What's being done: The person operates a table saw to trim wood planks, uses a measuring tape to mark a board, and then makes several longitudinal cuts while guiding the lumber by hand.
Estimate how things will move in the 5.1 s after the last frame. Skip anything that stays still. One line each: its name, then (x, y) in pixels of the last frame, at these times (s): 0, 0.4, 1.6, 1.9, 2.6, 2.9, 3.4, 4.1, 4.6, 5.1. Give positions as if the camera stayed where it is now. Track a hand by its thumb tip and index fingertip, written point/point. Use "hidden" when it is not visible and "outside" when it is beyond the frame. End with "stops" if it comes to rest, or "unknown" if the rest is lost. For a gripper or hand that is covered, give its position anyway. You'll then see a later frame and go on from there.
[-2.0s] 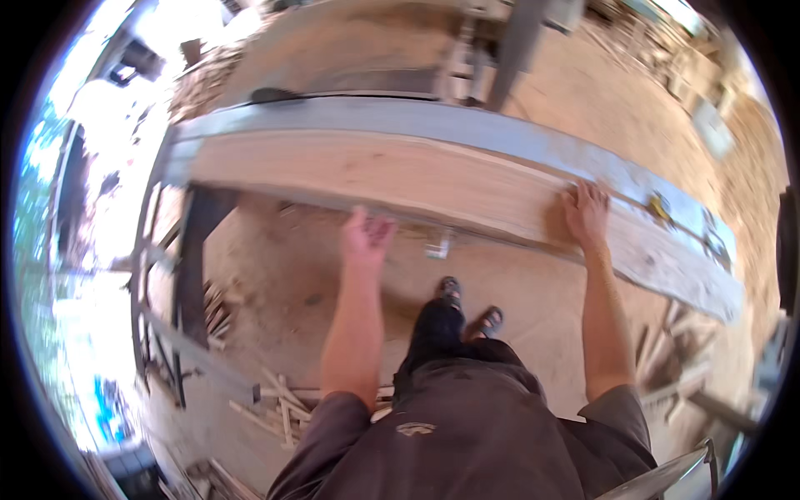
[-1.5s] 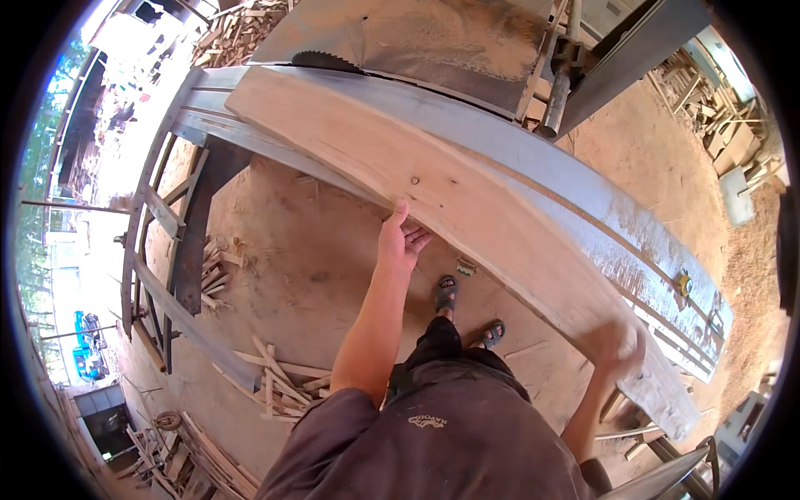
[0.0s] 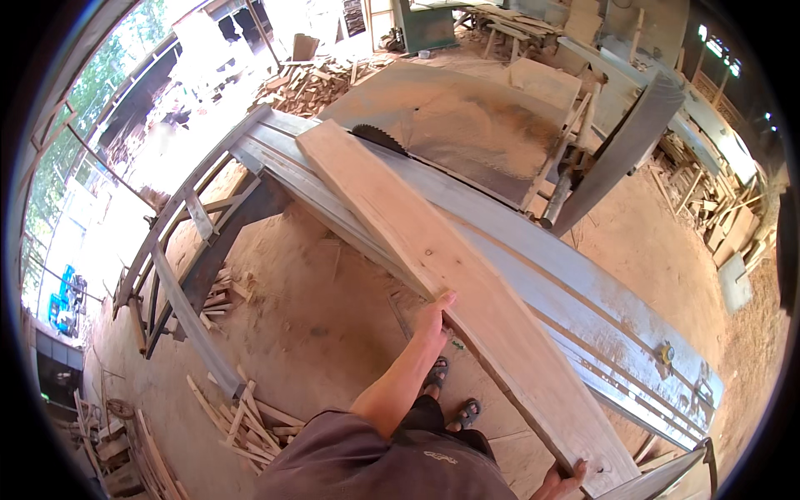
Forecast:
long wooden plank: (428, 247) (389, 288) (317, 269) (325, 254) (343, 282) (324, 289) (341, 283) (327, 277) (322, 283) (327, 273)
metal sliding saw table: (494, 244) (494, 244) (494, 244) (494, 244) (494, 244) (458, 284) (456, 276) (442, 226) stops
left hand: (453, 294)/(452, 294) (413, 338)/(414, 333) (213, 348)/(224, 337) (220, 347)/(232, 340) (239, 342)/(252, 340) (232, 345)/(249, 343) (230, 346)/(247, 342) (259, 327)/(270, 325) (254, 354)/(267, 346) (250, 359)/(262, 353)
right hand: (587, 463)/(587, 453) (620, 470)/(624, 457) (417, 237)/(438, 212) (397, 206)/(413, 191) (438, 338)/(439, 346) (468, 350)/(462, 351) (473, 345)/(468, 348) (413, 255)/(430, 255) (391, 246)/(422, 227) (399, 208)/(401, 193)

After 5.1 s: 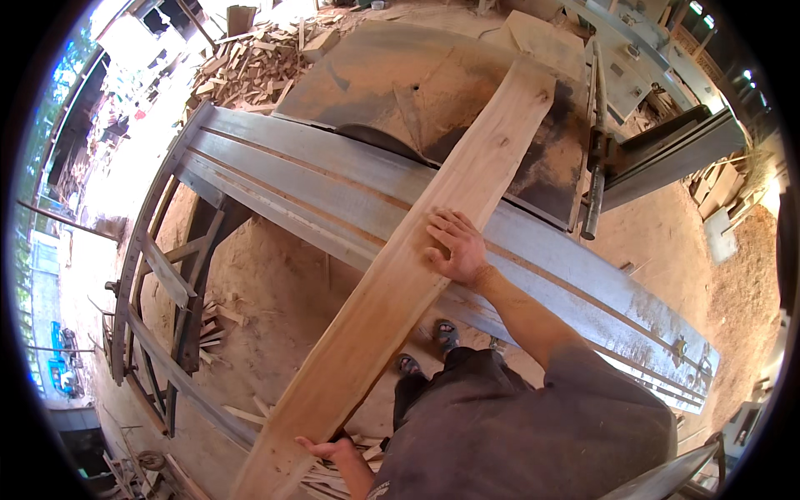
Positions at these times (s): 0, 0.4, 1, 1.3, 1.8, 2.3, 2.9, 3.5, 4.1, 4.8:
long wooden plank: (356, 337) (364, 316) (358, 316) (351, 306) (336, 293) (325, 292) (308, 280) (297, 316) (329, 311) (313, 321)
short wooden offcut: hidden hidden hidden hidden hidden (442, 101) (442, 101) (442, 101) (434, 108) (505, 126)
metal sliding saw table: (488, 256) (485, 254) (492, 253) (486, 247) (470, 248) (469, 244) (464, 235) (448, 252) stops
left hand: (295, 438)/(301, 421) (291, 440)/(296, 426) (295, 441)/(299, 429) (289, 437)/(294, 426) (277, 430)/(285, 419) (275, 425)/(282, 414) (268, 414)/(272, 407) (251, 401)/(255, 391) (261, 415)/(267, 406) (257, 412)/(263, 403)
right hand: (433, 247)/(432, 228) (426, 249)/(428, 232) (424, 243)/(424, 224) (416, 242)/(416, 221) (399, 237)/(398, 216) (394, 232)/(393, 213) (374, 224)/(373, 206) (549, 202)/(548, 197) (447, 107)/(439, 97) (498, 132)/(492, 124)

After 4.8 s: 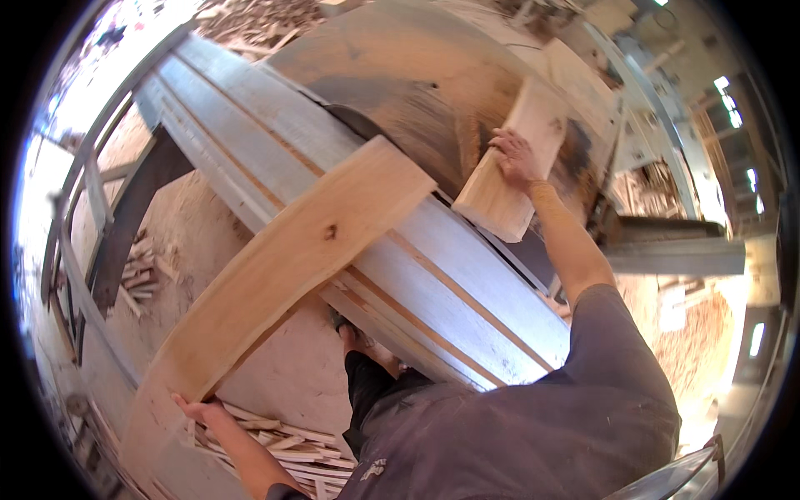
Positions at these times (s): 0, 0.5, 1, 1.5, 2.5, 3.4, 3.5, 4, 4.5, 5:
long wooden plank: (238, 306) (244, 313) (266, 338) (268, 412) hidden outside outside outside outside (194, 499)
short wooden offcut: (515, 160) (546, 185) (569, 231) (508, 457) outside hidden hidden hidden hidden hidden
left hand: (171, 395)/(178, 382) (177, 399)/(183, 381) (192, 412)/(201, 395) (200, 399)/(215, 380) outside (380, 445)/(378, 434) (375, 448)/(372, 439) (294, 476)/(283, 463) (239, 496)/(240, 486) (200, 487)/(200, 474)
right hand: (496, 153)/(492, 142) (561, 229)/(570, 230) (558, 255)/(552, 255) (481, 486)/(481, 465) outside outside/(450, 499) (468, 491)/(470, 487) (445, 444)/(443, 430) (337, 401)/(325, 385) (249, 353)/(272, 341)

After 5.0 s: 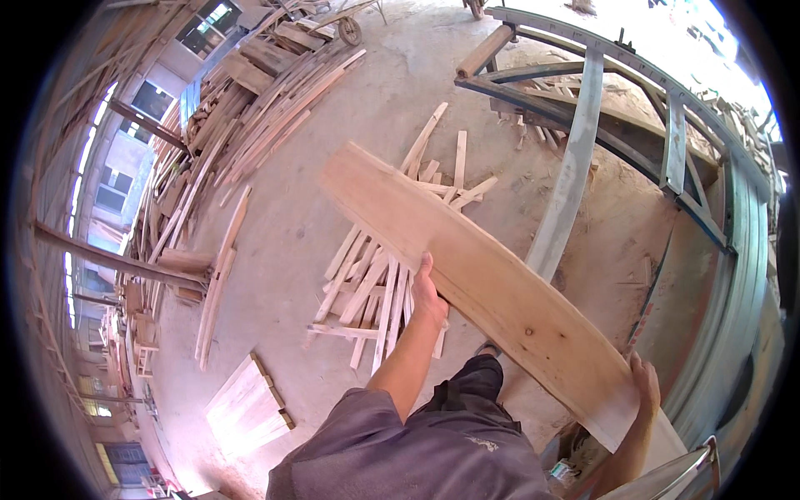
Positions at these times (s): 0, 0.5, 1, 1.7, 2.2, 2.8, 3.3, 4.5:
long wooden plank: (500, 297) (564, 393) (598, 459) (703, 399) outside outside hidden outside
metal sliding saw table: (731, 325) (731, 325) (731, 325) (731, 325) (731, 325) outside outside outside
left hand: (428, 252)/(440, 249) (428, 228)/(446, 228) (548, 257)/(558, 253) (717, 305)/(711, 298) outside outside unknown
right hand: (636, 356)/(634, 369) (608, 423)/(600, 430) (607, 496)/(592, 496) outside outside outside outside outside

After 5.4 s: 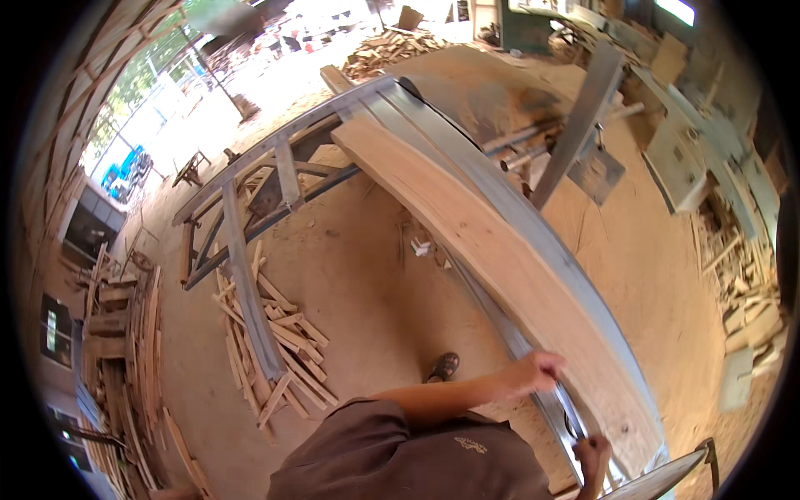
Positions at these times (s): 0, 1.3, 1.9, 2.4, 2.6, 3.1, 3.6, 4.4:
long wooden plank: (488, 247) (488, 247) (488, 247) (488, 247) (488, 247) (507, 279) (515, 278) (537, 286)
yellow tape measure: (582, 446) (583, 348) (654, 459) (648, 460) (646, 450) hidden hidden hidden
left hand: (549, 384)/(560, 373) (426, 350)/(424, 345) (460, 401)/(451, 382) (474, 391)/(471, 384) (497, 363)/(488, 350) (515, 312)/(485, 302) (522, 313)/(492, 303) (548, 339)/(519, 325)
right hand: (580, 445)/(581, 448) (587, 352)/(583, 356) (659, 456)/(656, 458) (656, 455)/(651, 459) (648, 449)/(644, 456) (649, 471)/(646, 468) (652, 459)/(654, 448) (643, 456)/(641, 447)

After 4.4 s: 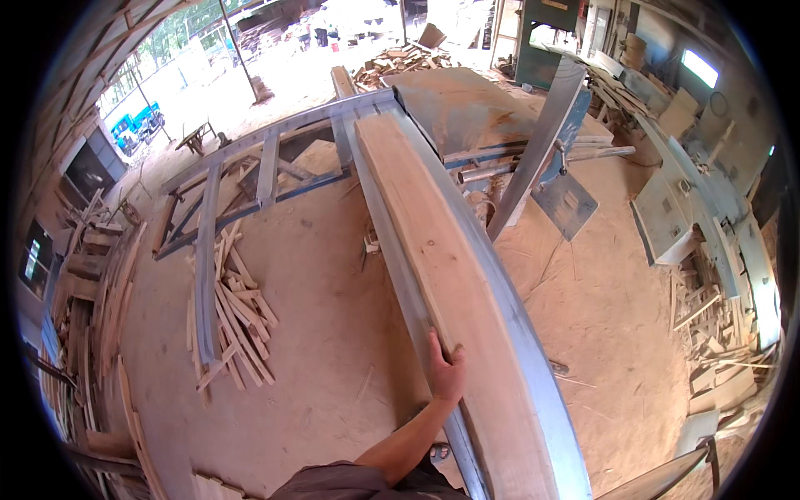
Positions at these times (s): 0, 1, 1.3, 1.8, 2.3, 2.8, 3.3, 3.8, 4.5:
long wooden plank: (456, 294) (478, 285) (491, 319) (506, 317) (505, 313) (509, 323) (511, 322) (475, 353) (527, 384)
left hand: (460, 349)/(434, 331) (470, 334)/(448, 318) (496, 383)/(467, 364) (502, 360)/(473, 343) (502, 353)/(473, 335) (502, 359)/(472, 343) (500, 362)/(468, 346) (461, 336)/(455, 322) (462, 323)/(455, 304)
right hand: (563, 499)/(562, 490) outside/(555, 499) outside (575, 490)/(572, 489) (575, 481)/(573, 480) (581, 485)/(578, 485) (586, 490)/(579, 489) outside/(589, 492) outside/(559, 496)

